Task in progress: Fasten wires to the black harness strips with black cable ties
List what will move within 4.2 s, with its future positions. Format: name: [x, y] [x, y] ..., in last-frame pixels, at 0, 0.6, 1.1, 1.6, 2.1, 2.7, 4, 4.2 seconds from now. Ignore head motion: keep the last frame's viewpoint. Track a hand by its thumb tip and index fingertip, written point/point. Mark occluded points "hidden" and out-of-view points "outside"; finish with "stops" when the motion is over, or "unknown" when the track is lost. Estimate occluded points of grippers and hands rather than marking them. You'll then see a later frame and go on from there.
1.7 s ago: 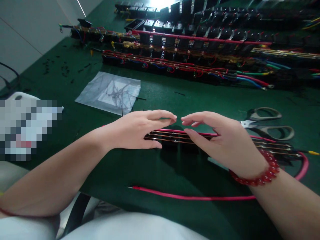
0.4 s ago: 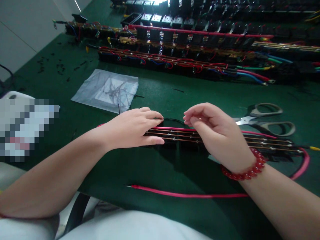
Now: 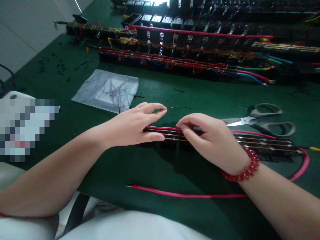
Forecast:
black cable tie: [179, 107] [178, 120] [175, 121] [173, 122] [170, 119] [172, 116] stops
left hand: [162, 136]/[167, 113] [159, 147]/[177, 123] [162, 137]/[169, 129] [159, 142]/[166, 130] [155, 143]/[166, 130] [156, 144]/[167, 129] [150, 141]/[165, 130] [151, 141]/[163, 129]
right hand: [182, 126]/[177, 130] [184, 116]/[180, 113] [183, 121]/[178, 121] [183, 125]/[178, 127] [176, 120]/[170, 122] [179, 115]/[175, 118] stops

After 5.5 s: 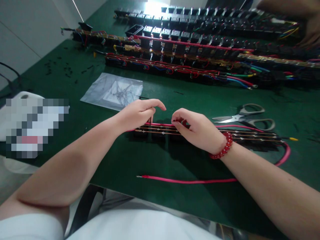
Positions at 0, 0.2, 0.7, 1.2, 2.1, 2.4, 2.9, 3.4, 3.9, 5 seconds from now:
black cable tie: [171, 120] [174, 121] [174, 122] [175, 122] [174, 122] [175, 122] [176, 122] [180, 120] [185, 117] [186, 116]
left hand: [153, 109]/[165, 111] [152, 111]/[167, 110] [155, 121]/[169, 119] [154, 126]/[169, 119] [154, 125]/[168, 121] [158, 122]/[168, 118] [168, 137]/[167, 127] [166, 139]/[169, 127] stops
right hand: [175, 121]/[173, 123] [178, 123]/[176, 124] [180, 124]/[177, 125] [180, 124]/[178, 125] [180, 124]/[178, 125] [179, 124]/[179, 125] [179, 122]/[179, 125] [181, 118]/[180, 122] [187, 109]/[188, 112] [185, 110]/[187, 113]

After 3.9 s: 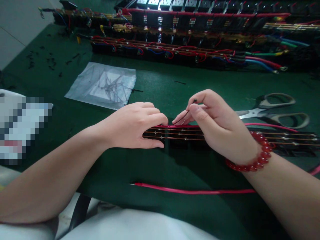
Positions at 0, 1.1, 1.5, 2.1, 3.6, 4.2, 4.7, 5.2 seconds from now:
black cable tie: [184, 115] [184, 115] [183, 116] [183, 116] [180, 122] [177, 126] [174, 130] [172, 131]
right hand: [186, 105]/[187, 109] [184, 106]/[186, 110] [183, 108]/[184, 112] [184, 106]/[186, 111] [178, 120]/[179, 123] [176, 127]/[178, 133] [178, 131]/[180, 137] [176, 131]/[178, 137]

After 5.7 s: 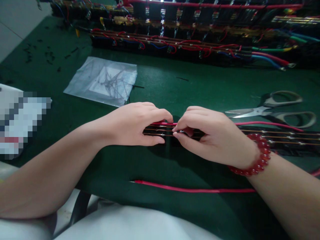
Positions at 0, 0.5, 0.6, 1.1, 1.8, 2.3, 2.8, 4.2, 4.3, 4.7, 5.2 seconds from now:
black cable tie: [174, 130] [174, 129] [174, 129] [175, 122] stops
left hand: [161, 136]/[169, 124] [161, 136]/[172, 126] [160, 136]/[172, 126] [161, 135]/[174, 128] [160, 133]/[179, 117] [160, 132]/[177, 119] [160, 134]/[171, 124] [160, 134]/[172, 125] [160, 134]/[172, 125] [160, 136]/[174, 120] [161, 138]/[173, 116]
right hand: [177, 131]/[179, 137] [176, 132]/[179, 140] [176, 133]/[179, 141] [176, 131]/[179, 140] [176, 127]/[176, 134] [179, 126]/[178, 132] [181, 124]/[180, 129] [178, 126]/[179, 127] [178, 127]/[179, 127] [179, 126]/[178, 126] [178, 126]/[172, 125]

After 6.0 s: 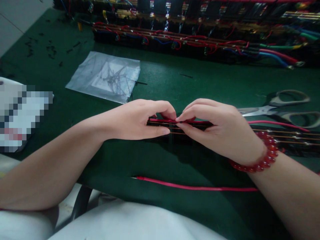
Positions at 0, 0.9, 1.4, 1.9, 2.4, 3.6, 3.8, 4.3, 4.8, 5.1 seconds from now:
left hand: [168, 130]/[174, 122] [167, 130]/[182, 110] [166, 130]/[183, 111] [166, 130]/[182, 113] [167, 130]/[173, 123] [166, 131]/[175, 123] [166, 131]/[174, 123] [167, 131]/[172, 126] [167, 131]/[173, 122] [167, 131]/[174, 123]

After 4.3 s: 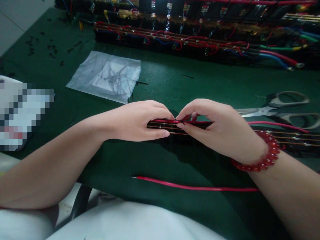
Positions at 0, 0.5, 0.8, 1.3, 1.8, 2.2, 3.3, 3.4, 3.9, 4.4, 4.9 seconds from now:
left hand: [167, 131]/[172, 126] [167, 131]/[174, 122] [167, 131]/[174, 123] [167, 131]/[174, 123] [167, 132]/[173, 123] [167, 131]/[173, 124] [167, 133]/[173, 123] [168, 130]/[174, 122] [169, 128]/[177, 120] [170, 129]/[177, 123] [168, 127]/[179, 124]

